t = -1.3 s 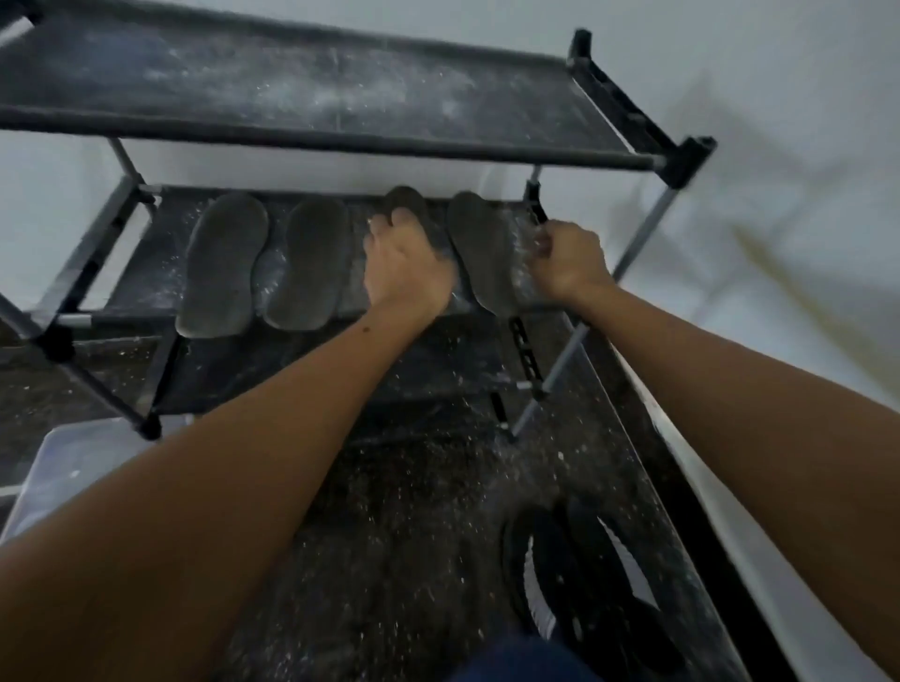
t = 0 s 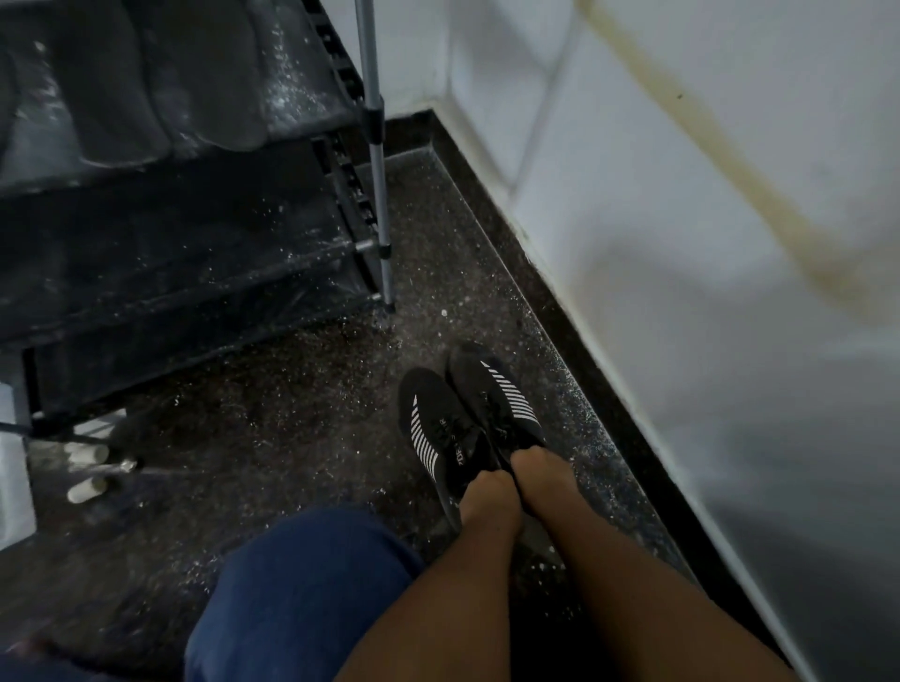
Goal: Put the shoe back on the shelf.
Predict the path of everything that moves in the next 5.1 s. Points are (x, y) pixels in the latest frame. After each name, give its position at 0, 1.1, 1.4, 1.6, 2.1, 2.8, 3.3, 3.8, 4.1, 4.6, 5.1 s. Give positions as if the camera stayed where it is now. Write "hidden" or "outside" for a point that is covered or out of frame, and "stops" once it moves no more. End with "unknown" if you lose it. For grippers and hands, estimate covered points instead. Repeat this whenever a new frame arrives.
small white bottle: (89, 454) (89, 454) (89, 454) (89, 454) (89, 454) (66, 455) (110, 449) outside outside outside outside
small white bottle: (87, 489) (87, 489) (87, 489) (87, 489) (87, 489) hidden hidden outside hidden hidden hidden
small shiny cap: (128, 464) (128, 464) (128, 464) (128, 464) (128, 464) (128, 464) hidden hidden hidden (126, 464) outside

